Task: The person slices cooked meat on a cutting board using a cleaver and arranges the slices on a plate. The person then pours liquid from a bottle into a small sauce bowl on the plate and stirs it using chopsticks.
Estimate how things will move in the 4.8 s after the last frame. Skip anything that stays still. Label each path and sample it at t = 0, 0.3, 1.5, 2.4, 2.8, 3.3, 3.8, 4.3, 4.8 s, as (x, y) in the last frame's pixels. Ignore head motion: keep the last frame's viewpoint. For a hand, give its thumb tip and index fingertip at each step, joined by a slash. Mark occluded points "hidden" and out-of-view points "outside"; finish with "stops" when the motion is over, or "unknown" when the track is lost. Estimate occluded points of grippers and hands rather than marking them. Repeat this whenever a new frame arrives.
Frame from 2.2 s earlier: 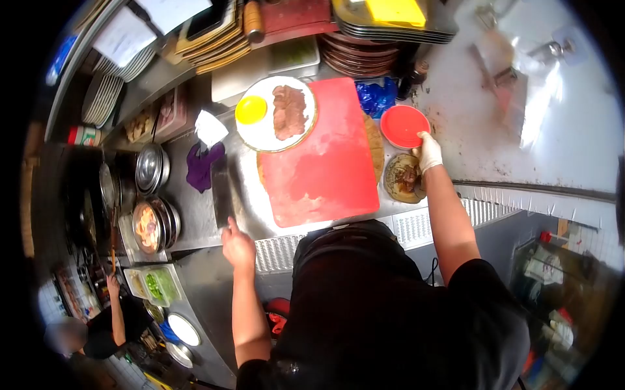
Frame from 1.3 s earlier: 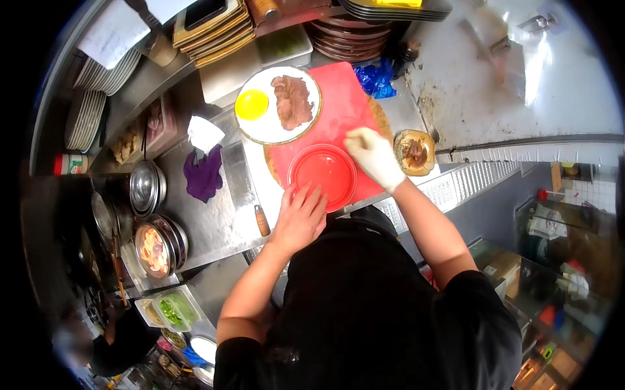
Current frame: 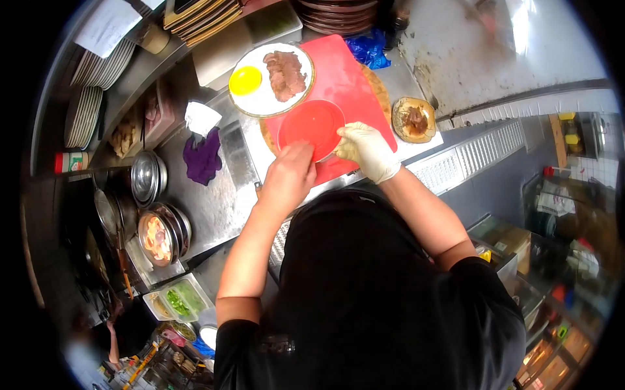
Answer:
round red lid: (311, 130) (313, 125) (315, 123) (323, 130) (320, 135) (320, 132) (301, 116) (231, 162) (249, 140)
left hand: (311, 163)/(312, 148) (315, 160)/(316, 144) (319, 164)/(325, 141) (341, 165)/(342, 143) (340, 170)/(341, 151) (325, 161)/(328, 134) (293, 145)/(293, 123) (206, 174)/(206, 171) (314, 130)/(310, 128)
right hand: (342, 129)/(340, 132) (343, 123)/(341, 125) (345, 123)/(345, 122) (353, 144)/(349, 137) (347, 148)/(343, 146) (340, 143)/(338, 135) (340, 146)/(340, 139) (341, 147)/(344, 146) (341, 142)/(345, 140)

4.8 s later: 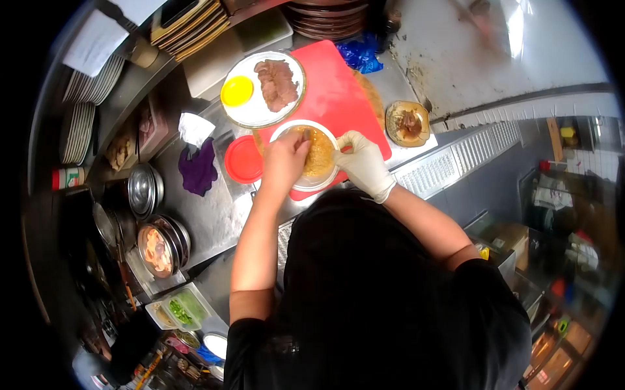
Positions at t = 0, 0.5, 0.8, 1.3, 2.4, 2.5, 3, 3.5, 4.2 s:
round red lid: (245, 159) (245, 159) (245, 159) (245, 159) (245, 159) (245, 159) (244, 158) (250, 156) (331, 133)
white tub of minced garlic: (309, 154) (312, 141) (312, 142) (303, 134) (322, 139) (321, 139) (327, 137) stops
metal spoon: (307, 139) (292, 150) (296, 154) (279, 148) (238, 103) (289, 132) (325, 138) (325, 138) hidden
left hand: (307, 142)/(303, 140) (291, 154)/(289, 149) (290, 153)/(295, 156) (257, 151)/(262, 150) (231, 119)/(232, 114) (275, 135)/(276, 129) (262, 175)/(260, 171) (233, 192)/(234, 188) (308, 163)/(308, 165)
right hand: (334, 153)/(338, 151) (343, 145)/(346, 140) (342, 142)/(346, 139) (335, 134)/(339, 132) (352, 140)/(356, 141) (353, 141)/(355, 141) (357, 139)/(360, 139) (381, 118)/(372, 128) (357, 122)/(359, 132)

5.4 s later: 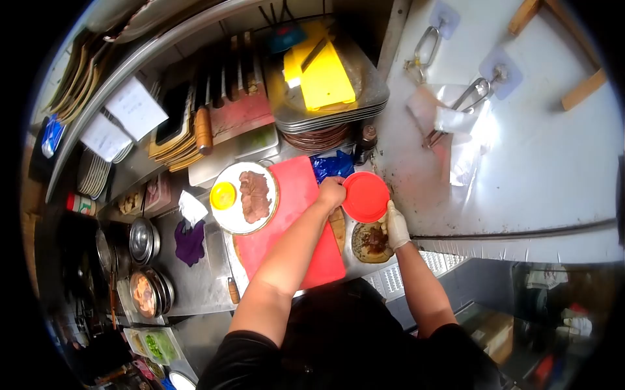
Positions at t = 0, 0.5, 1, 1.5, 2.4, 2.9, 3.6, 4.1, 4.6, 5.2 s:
dark sauce bottle: (365, 142) (365, 142) (366, 138) (371, 147) (205, 227) (185, 220) (182, 209) stops
left hand: (342, 190)/(349, 184) (359, 175)/(356, 169) (374, 149)/(356, 132) (376, 157)/(362, 137) (214, 239)/(195, 221) (193, 217)/(192, 201) (199, 206)/(201, 195) (198, 206)/(199, 197) (198, 205)/(197, 198) (197, 201)/(196, 193)
right hand: (391, 201)/(381, 215) (383, 206)/(380, 212) (384, 204)/(379, 207) (383, 204)/(379, 202) (384, 198)/(381, 200) (384, 214)/(386, 210) (385, 219)/(385, 214) (385, 219)/(384, 214) stops

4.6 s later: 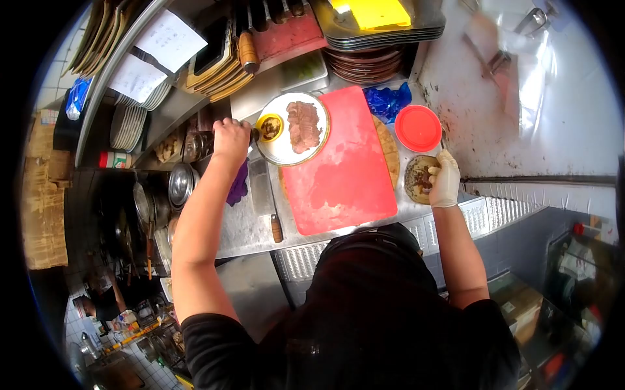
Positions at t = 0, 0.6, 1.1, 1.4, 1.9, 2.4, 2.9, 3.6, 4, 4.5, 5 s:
dark sauce bottle: (219, 141) (220, 138) (216, 142) (237, 147) (372, 102) (422, 76) stops
pair of black chopsticks: hidden hidden hidden hidden hidden hidden hidden (185, 143) (172, 178) (254, 207) (267, 206)
left hand: (241, 136)/(240, 129) (240, 132)/(239, 124) (237, 131)/(235, 126) (235, 161)/(228, 146) (386, 116)/(373, 80) (427, 91)/(409, 69) (293, 126)/(287, 114) (189, 154)/(189, 151) (174, 197)/(174, 189) (240, 237)/(241, 232) (229, 227)/(223, 217)
right hand: (442, 154)/(440, 148) (440, 153)/(437, 146) (440, 150)/(437, 142) (447, 157)/(445, 152) (450, 175)/(447, 168) (473, 209)/(458, 202) (430, 181)/(410, 178) (293, 217)/(290, 207) (250, 217)/(249, 203) (255, 233)/(242, 221) (266, 208)/(265, 203)

